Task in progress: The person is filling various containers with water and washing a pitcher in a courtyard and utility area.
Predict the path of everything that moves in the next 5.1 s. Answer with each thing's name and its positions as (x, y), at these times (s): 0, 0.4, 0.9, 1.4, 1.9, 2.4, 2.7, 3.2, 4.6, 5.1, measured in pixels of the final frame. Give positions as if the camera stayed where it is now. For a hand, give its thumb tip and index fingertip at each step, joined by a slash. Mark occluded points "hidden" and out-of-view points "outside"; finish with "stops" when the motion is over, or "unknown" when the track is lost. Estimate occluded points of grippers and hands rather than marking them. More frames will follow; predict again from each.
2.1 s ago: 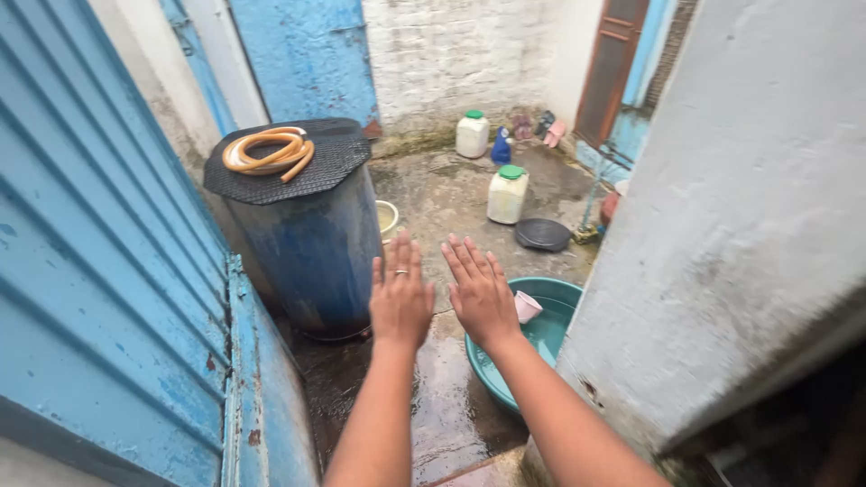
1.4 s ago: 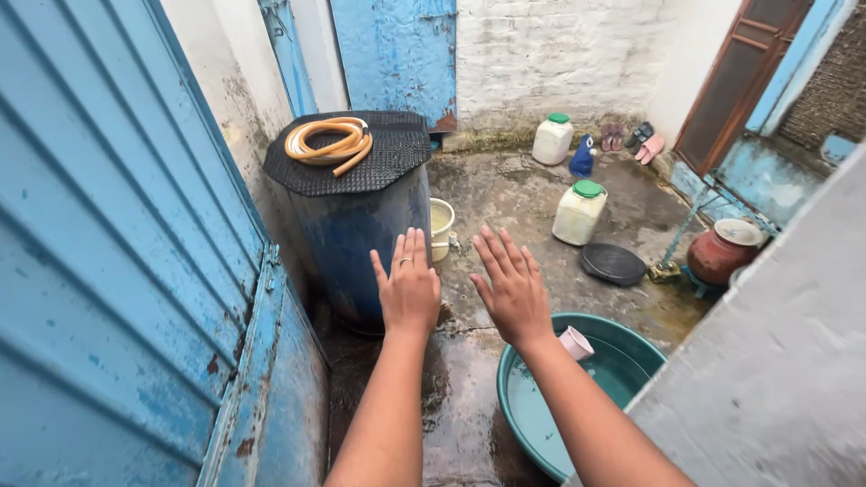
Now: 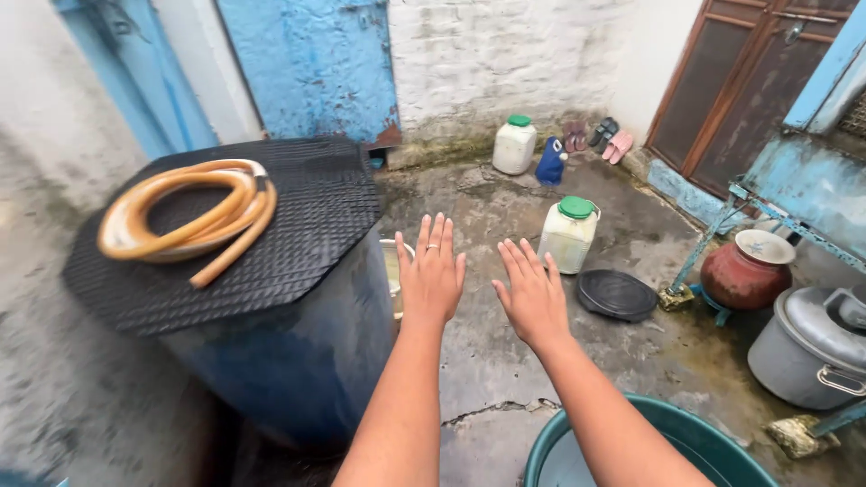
left hand: (462, 256)/(446, 221) (479, 207)/(467, 175) (488, 157)/(482, 133) (503, 137)/(496, 128) (514, 119)/(511, 108) (505, 98)/(505, 85) (507, 89)/(507, 80) (512, 70)/(509, 59) (511, 65)/(510, 61) (518, 85)/(516, 82)
right hand: (494, 284)/(502, 244) (494, 212)/(504, 181) (497, 164)/(509, 138) (511, 146)/(522, 126) (517, 128)/(524, 111) (512, 106)/(522, 93) (516, 85)/(526, 74) (524, 64)/(533, 56) (520, 60)/(525, 54) (522, 86)/(525, 78)

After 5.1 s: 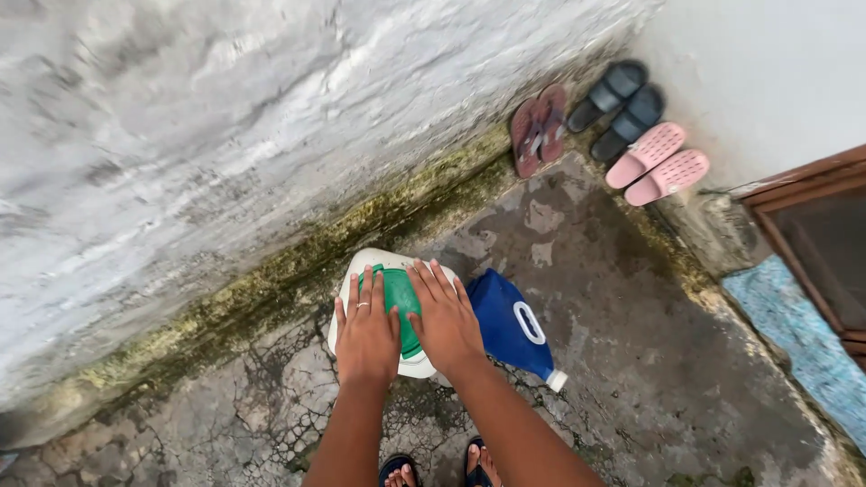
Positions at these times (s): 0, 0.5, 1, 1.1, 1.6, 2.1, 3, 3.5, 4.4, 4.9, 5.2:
white square jerrycan with green lid: (390, 311) (390, 311) (390, 311) (390, 311) (390, 311) (390, 311) (390, 311) (390, 311) (390, 311) (401, 315) (432, 345)
left hand: (394, 307)/(376, 272) (415, 299)/(391, 266) (415, 299)/(393, 265) (416, 301)/(392, 267) (413, 300)/(393, 266) (415, 301)/(393, 267) (416, 297)/(390, 265) (416, 300)/(390, 269) (413, 305)/(385, 271) (389, 314)/(411, 304) (456, 345)/(443, 345)
right hand: (412, 314)/(410, 267) (427, 304)/(414, 260) (425, 302)/(414, 255) (424, 301)/(414, 256) (424, 301)/(413, 255) (427, 302)/(412, 258) (424, 322)/(449, 260) (425, 322)/(447, 262) (418, 303)/(435, 254) (413, 304)/(397, 320) (433, 343)/(428, 362)

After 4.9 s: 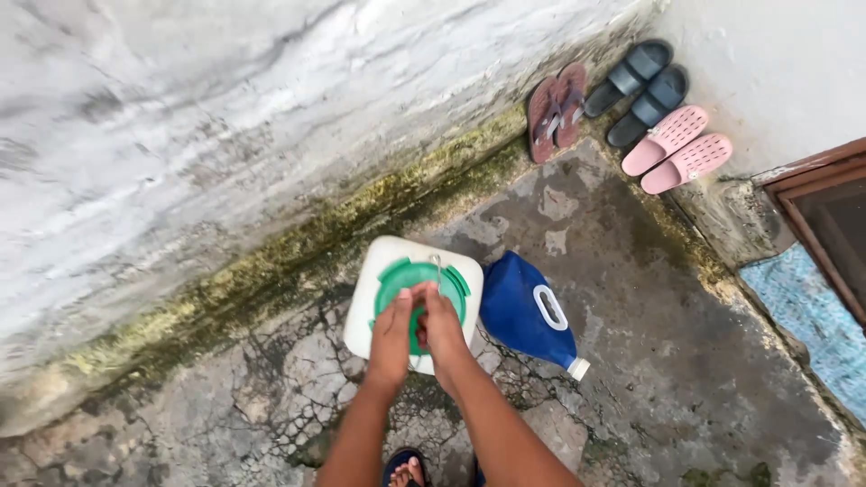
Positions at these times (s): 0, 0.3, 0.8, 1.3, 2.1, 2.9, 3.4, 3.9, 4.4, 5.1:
white square jerrycan with green lid: (414, 304) (443, 340) (440, 355) (426, 360) (445, 353) (392, 346) (323, 291) (310, 295) stops
left hand: (405, 293)/(429, 287) (474, 336)/(458, 337) (467, 351)/(467, 351) (438, 353)/(444, 358) (405, 369)/(405, 374) (376, 318)/(394, 338) (301, 269)/(311, 278) (289, 259)/(305, 253) (447, 299)/(450, 271) (503, 310)/(516, 272)
right hand: (432, 285)/(413, 302) (449, 331)/(441, 353) (455, 353)/(446, 357) (432, 359)/(427, 360) (397, 386)/(402, 382) (360, 324)/(367, 343) (291, 283)/(299, 298) (379, 286)/(364, 272) (491, 308)/(489, 291) (519, 309)/(527, 268)

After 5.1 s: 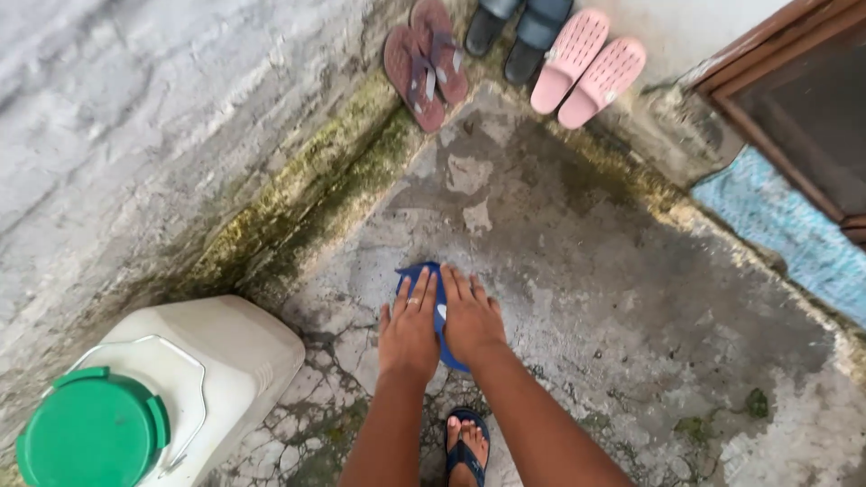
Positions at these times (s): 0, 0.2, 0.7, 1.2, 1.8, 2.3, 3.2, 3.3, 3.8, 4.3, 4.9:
blue water pouch with white cap and handle: (436, 314) (436, 314) (450, 293) (455, 298) (465, 350) outside hidden hidden hidden hidden hidden
left hand: (426, 329)/(430, 277) (441, 307)/(452, 261) (438, 296)/(438, 291) (436, 328)/(439, 310) (467, 397)/(453, 379) outside/(598, 460) unknown
right hand: (449, 319)/(446, 266) (452, 314)/(462, 265) (456, 316)/(450, 297) (443, 334)/(449, 328) (460, 333)/(491, 340) (586, 336)/(585, 373) unknown

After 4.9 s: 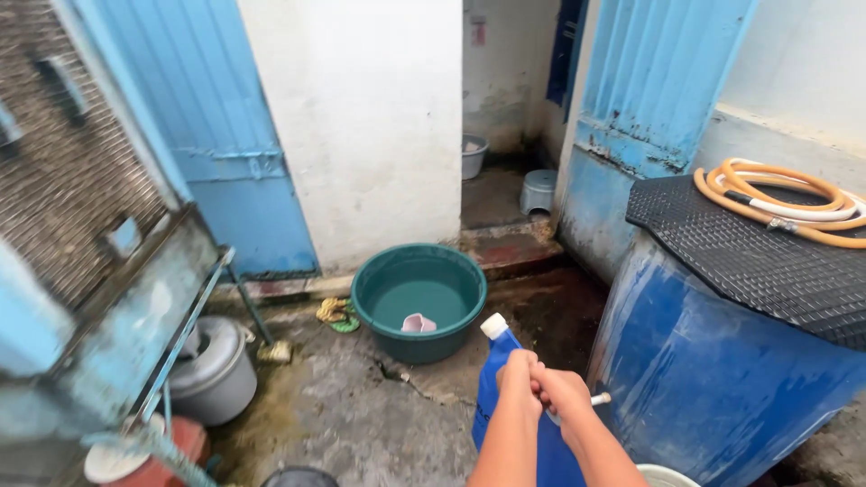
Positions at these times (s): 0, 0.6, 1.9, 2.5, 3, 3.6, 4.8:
blue water pouch with white cap and handle: (525, 417) (546, 360) (537, 207) (544, 181) (538, 166) (517, 108) (455, 73)
left hand: (535, 362)/(533, 368) (562, 305)/(556, 315) (538, 161)/(544, 170) (533, 142)/(539, 153) (528, 132)/(533, 144) (506, 76)/(513, 87) (445, 56)/(444, 61)
right hand: (531, 365)/(537, 388) (557, 318)/(555, 328) (543, 176)/(541, 183) (541, 153)/(542, 157) (538, 146)/(537, 151) (515, 91)/(512, 93) (451, 54)/(450, 57)

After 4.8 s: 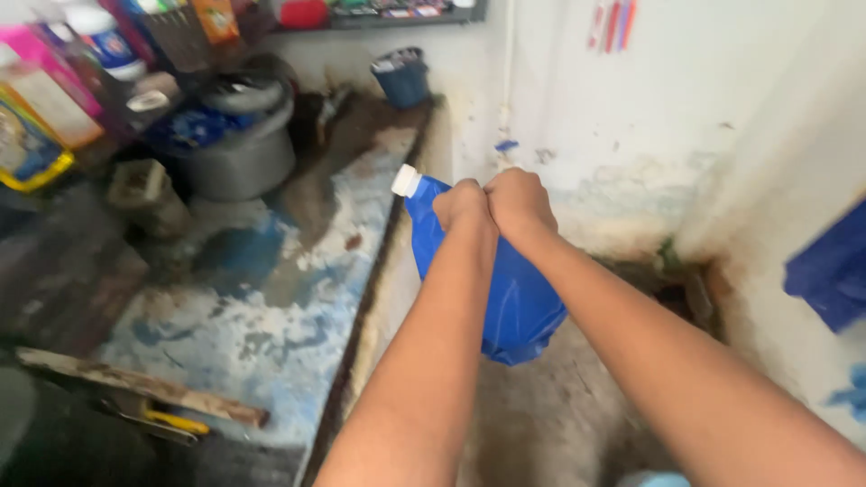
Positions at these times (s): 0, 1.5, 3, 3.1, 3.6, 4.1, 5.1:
blue water pouch with white cap and handle: (490, 273) (283, 182) (199, 220) (201, 220) (202, 219) (200, 225) (202, 179)
left hand: (470, 181)/(469, 188) (256, 216)/(219, 227) (204, 244)/(162, 250) (201, 243)/(159, 247) (194, 249)/(152, 246) (194, 256)/(157, 256) (197, 190)/(175, 205)
right hand: (488, 195)/(486, 199) (303, 172)/(324, 124) (243, 211)/(240, 176) (244, 213)/(245, 173) (251, 209)/(253, 174) (245, 215)/(241, 175) (244, 172)/(225, 137)

